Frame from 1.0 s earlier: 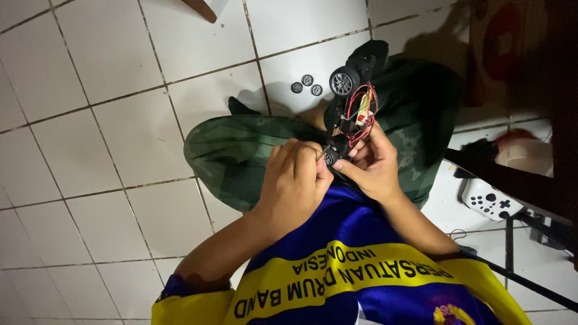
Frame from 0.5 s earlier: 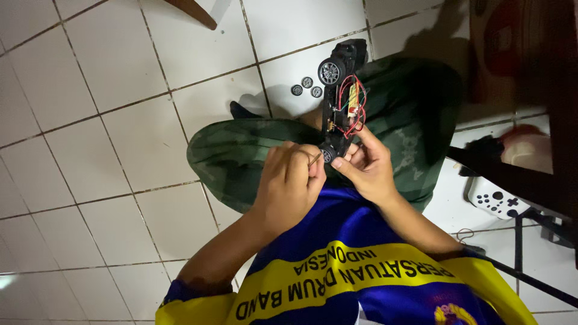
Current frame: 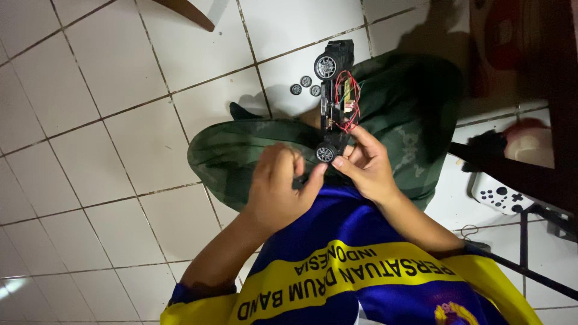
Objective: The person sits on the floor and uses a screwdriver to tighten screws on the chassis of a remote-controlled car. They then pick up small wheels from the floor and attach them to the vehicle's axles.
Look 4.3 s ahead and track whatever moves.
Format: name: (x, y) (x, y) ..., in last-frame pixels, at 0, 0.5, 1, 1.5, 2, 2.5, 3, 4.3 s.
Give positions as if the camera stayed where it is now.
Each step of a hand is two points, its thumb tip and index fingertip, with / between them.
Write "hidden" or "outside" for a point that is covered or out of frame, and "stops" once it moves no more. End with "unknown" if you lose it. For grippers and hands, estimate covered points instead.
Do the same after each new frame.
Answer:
black RC car chassis with red wires: (337, 101) (348, 97) (347, 99) (345, 100) stops
left hand: (318, 166)/(305, 163) (307, 178)/(299, 164) (309, 179)/(297, 170) (315, 185)/(308, 175) (317, 180)/(293, 179) (313, 181)/(296, 175) (314, 180)/(295, 173) (308, 176)/(295, 172)
right hand: (336, 161)/(342, 122) (344, 158)/(354, 121) (343, 159)/(351, 118) (339, 161)/(350, 117) (338, 160)/(348, 119) (339, 160)/(350, 118) stops

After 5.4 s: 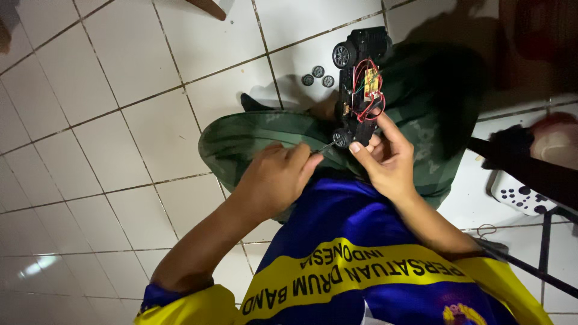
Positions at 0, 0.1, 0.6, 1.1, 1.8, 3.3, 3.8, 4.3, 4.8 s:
black RC car chassis with red wires: (361, 88) (361, 89) (361, 89) (361, 90) (356, 94) (365, 73) (345, 84) (327, 100) (338, 87)
small black-handled screwdriver: (317, 153) (319, 153) (317, 152) (322, 151) (285, 72) (262, 102) stops
left hand: (321, 164)/(304, 162) (321, 166)/(308, 162) (323, 163)/(301, 160) (325, 165)/(307, 163) (285, 72)/(282, 75) (330, 145)/(303, 125) (345, 149)/(321, 126) (320, 133)/(303, 132) (309, 132)/(290, 135)
right hand: (353, 148)/(371, 106) (354, 147)/(371, 107) (354, 147)/(371, 106) (355, 147)/(371, 107) (392, 133)/(363, 111) (420, 103)/(360, 99) (424, 94)/(380, 91) (395, 119)/(365, 112) (378, 132)/(360, 105)

